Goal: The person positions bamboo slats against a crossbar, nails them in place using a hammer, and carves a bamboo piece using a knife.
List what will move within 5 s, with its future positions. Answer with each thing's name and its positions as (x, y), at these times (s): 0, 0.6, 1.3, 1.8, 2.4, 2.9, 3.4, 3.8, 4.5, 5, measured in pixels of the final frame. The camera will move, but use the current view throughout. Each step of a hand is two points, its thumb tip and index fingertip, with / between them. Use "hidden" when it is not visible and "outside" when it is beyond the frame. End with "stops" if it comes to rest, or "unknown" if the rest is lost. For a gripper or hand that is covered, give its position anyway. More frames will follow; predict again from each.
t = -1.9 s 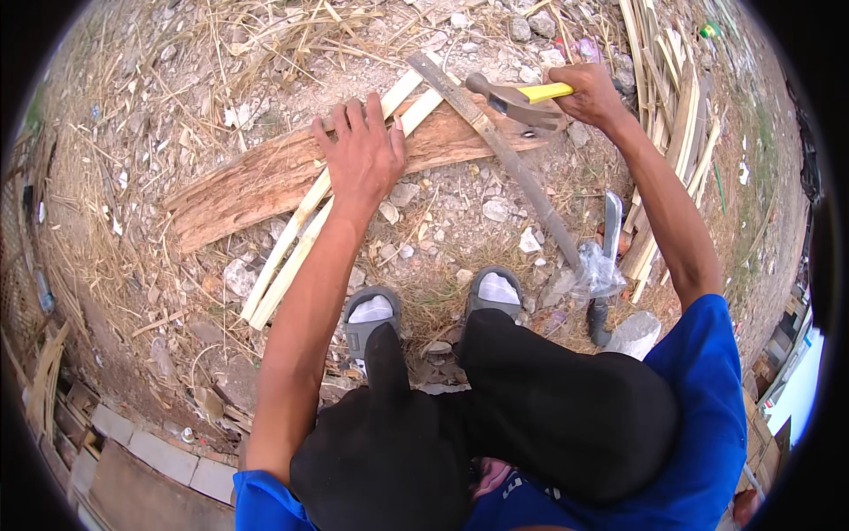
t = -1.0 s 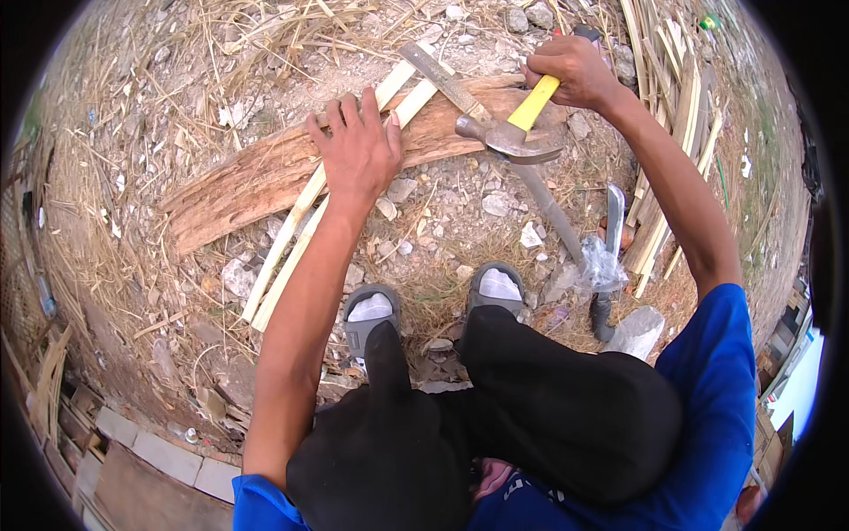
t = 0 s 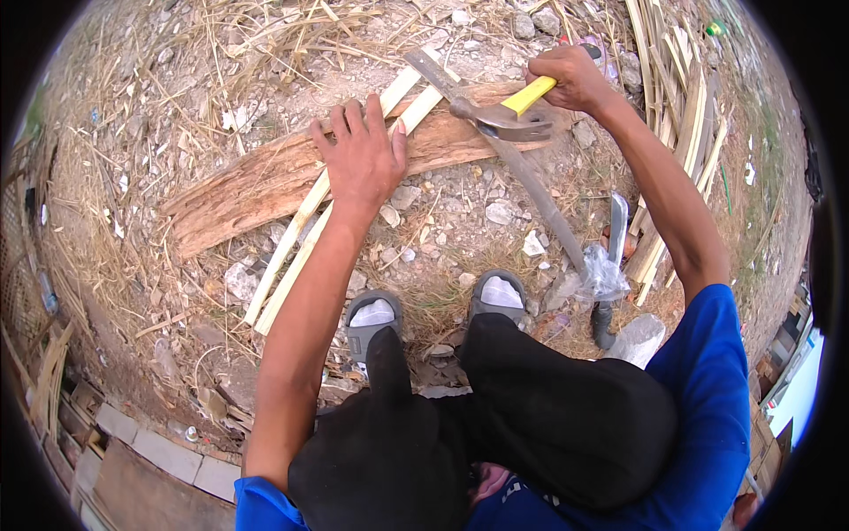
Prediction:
yellow-handled claw hammer: (527, 97) (516, 88) (506, 42) (713, 141) (782, 321) (664, 243) (623, 239) (611, 248) (620, 255) (552, 252)
bamboo slats joined to a crossbar: (413, 106) (416, 102) (411, 113) (383, 238) (199, 320) (351, 242) (360, 244) (294, 232) (127, 161) (357, 124)
left hand: (398, 128)/(370, 95) (404, 125)/(371, 94) (385, 118)/(366, 111) (320, 290)/(298, 214) (193, 344)/(207, 386) (343, 266)/(361, 253) (353, 259)/(366, 251) (291, 242)/(267, 234) (150, 125)/(128, 83) (376, 125)/(336, 88)
right hand: (532, 80)/(537, 74) (527, 94)/(533, 92) (465, 75)/(457, 76) (671, 185)/(609, 172) (766, 325)/(744, 309) (640, 254)/(624, 256) (596, 258)/(585, 261) (580, 270)/(580, 273) (592, 269)/(584, 274) (533, 276)/(535, 276)

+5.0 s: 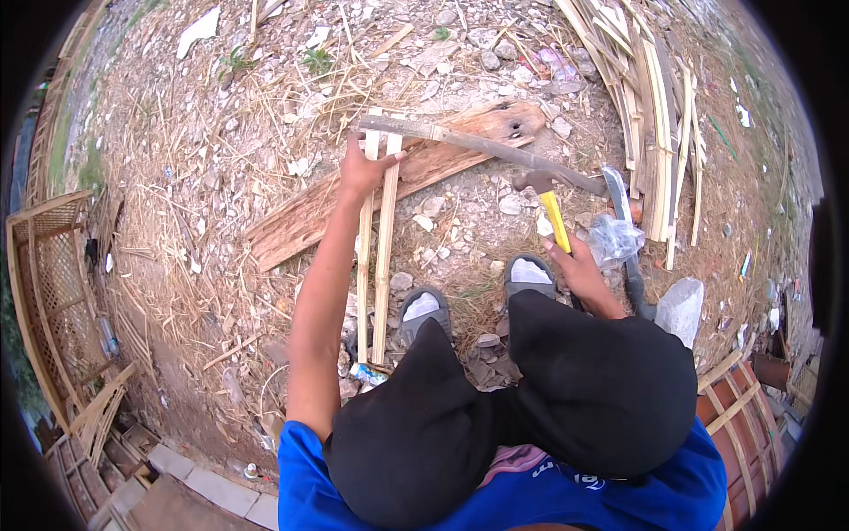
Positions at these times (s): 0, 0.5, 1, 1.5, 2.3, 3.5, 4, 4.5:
yellow-handled claw hammer: (556, 220) (464, 174) (442, 152) (457, 124) (451, 112) (457, 111) (461, 111) (463, 146)
left hand: (402, 157)/(370, 136) (387, 168)/(359, 153) (386, 167)/(360, 152) (388, 170)/(360, 155) (394, 174)/(365, 156) (396, 172)/(367, 156) stops
right hand: (545, 243)/(549, 247) (463, 190)/(467, 181) (444, 172)/(451, 162) (466, 116)/(471, 110) (441, 92)/(455, 85) (460, 88)/(465, 86) (457, 105)/(462, 99) (457, 158)/(460, 172)

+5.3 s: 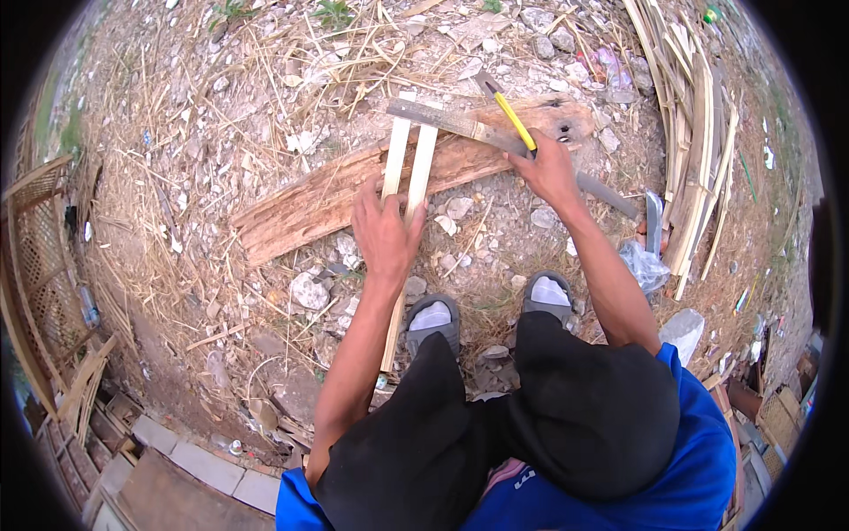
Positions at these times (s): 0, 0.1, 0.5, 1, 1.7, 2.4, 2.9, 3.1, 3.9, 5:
yellow-handled claw hammer: (516, 123) (517, 126) (517, 131) (518, 123) (494, 133) (493, 134) (493, 125) (489, 124) (496, 124) (473, 151)
left hand: (422, 210)/(402, 201) (424, 212)/(404, 202) (419, 214)/(400, 203) (413, 206)/(395, 200) (421, 223)/(398, 201) (395, 81)/(375, 91) (391, 77)/(375, 94) (389, 86)/(375, 96) (421, 148)/(385, 121) (442, 158)/(416, 129)
right hand: (508, 157)/(524, 137) (508, 159)/(525, 140) (508, 160)/(526, 146) (521, 155)/(534, 144) (505, 163)/(517, 150) (502, 161)/(509, 148) (502, 151)/(508, 138) (494, 150)/(502, 132) (486, 145)/(491, 131) (473, 170)/(477, 166)

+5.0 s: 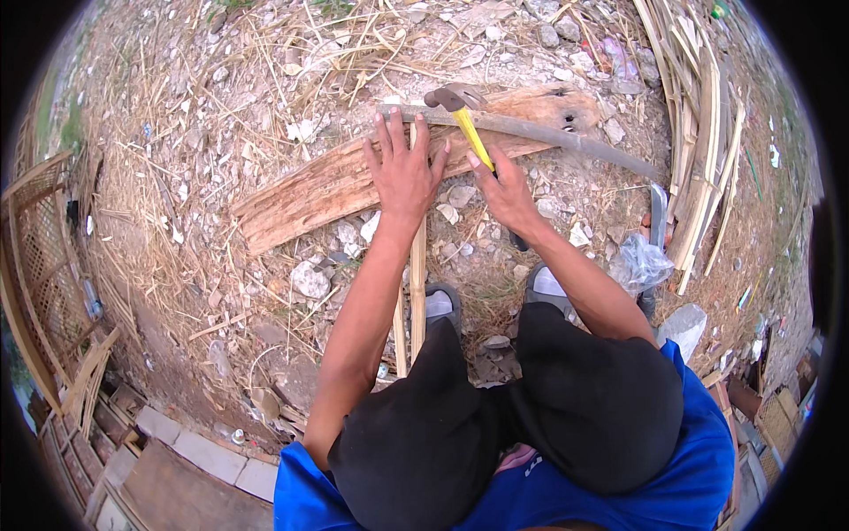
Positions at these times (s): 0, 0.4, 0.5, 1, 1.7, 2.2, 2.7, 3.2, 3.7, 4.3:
yellow-handled claw hammer: (474, 139) (616, 153) (692, 185) hidden (463, 159) (449, 154) (488, 143) (455, 159) (429, 172) (444, 156)
bamboo slats joined to a crossbar: (415, 141) (419, 135) (417, 131) (421, 121) (416, 142) (412, 146) (410, 148) (415, 149) (409, 149) (418, 146)
left hand: (441, 146)/(416, 117) (447, 142)/(427, 113) (444, 141)/(424, 112) (440, 136)/(425, 104) (424, 164)/(404, 131) (418, 198)/(396, 165) (421, 198)/(398, 165) (416, 201)/(397, 170) (404, 236)/(391, 206) (405, 236)/(391, 205)
right hand: (473, 158)/(477, 154) (607, 180)/(601, 172) (677, 213)/(670, 197) (797, 239)/(779, 173) (455, 180)/(461, 171) (447, 176)/(454, 162) (474, 165)/(469, 164) (445, 172)/(450, 172) (421, 188)/(427, 192) (442, 172)/(443, 179)

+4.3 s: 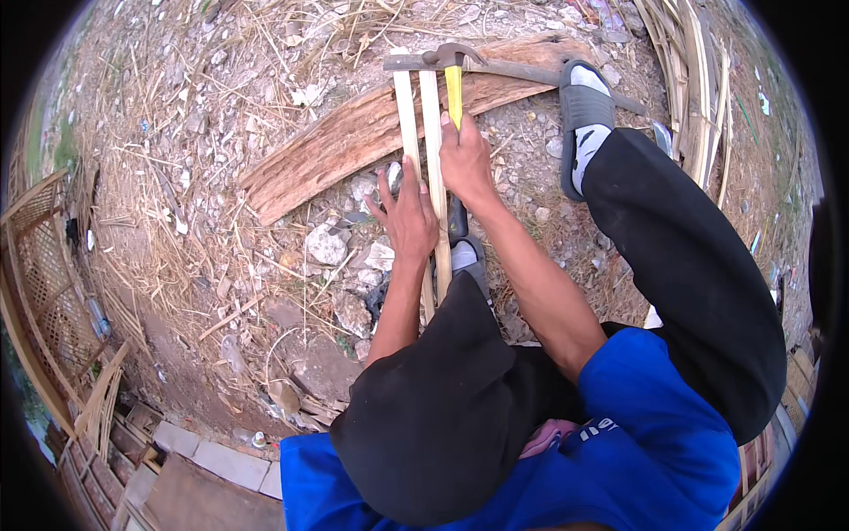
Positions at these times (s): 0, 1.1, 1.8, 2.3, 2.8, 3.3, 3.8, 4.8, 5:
yellow-handled claw hammer: (455, 101) (467, 105) (472, 117) (460, 113) (455, 104) (490, 86) (459, 89) (454, 63) (454, 83)
left hand: (421, 190)/(404, 160) (443, 183)/(409, 153) (442, 175)/(411, 146) (440, 176)/(408, 147) (440, 184)/(408, 153) (441, 186)/(412, 151) (440, 187)/(409, 154) (443, 183)/(410, 153) (445, 182)/(412, 151)
right hand: (455, 114)/(456, 124) (461, 128)/(467, 132) (459, 140)/(467, 143) (450, 134)/(454, 137) (453, 122)/(456, 129) (460, 107)/(460, 116) (452, 113)/(462, 117) (449, 95)/(464, 96) (456, 100)/(469, 104)

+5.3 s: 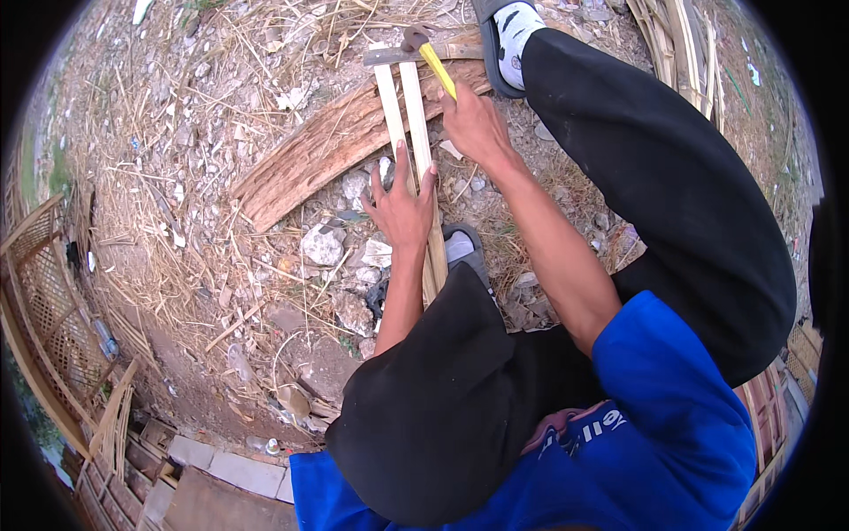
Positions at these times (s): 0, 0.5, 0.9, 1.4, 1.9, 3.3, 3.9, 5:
yellow-handled claw hammer: (439, 72) (486, 81) (521, 26) outside hidden (517, 67) (549, 121) (524, 99)
bamboo slats joined to a crossbar: (407, 92) (399, 95) (380, 88) (370, 2) outside (442, 83) (440, 81) hidden
left hand: (435, 171)/(400, 144) (410, 164)/(381, 144) (375, 149)/(360, 145) (341, 111)/(312, 98) (211, 32)/(181, 10) (456, 111)/(431, 97) (437, 79)/(422, 60) unknown
right hand: (445, 96)/(458, 97) (477, 98)/(477, 109) (496, 48)/(503, 55) outside unknown

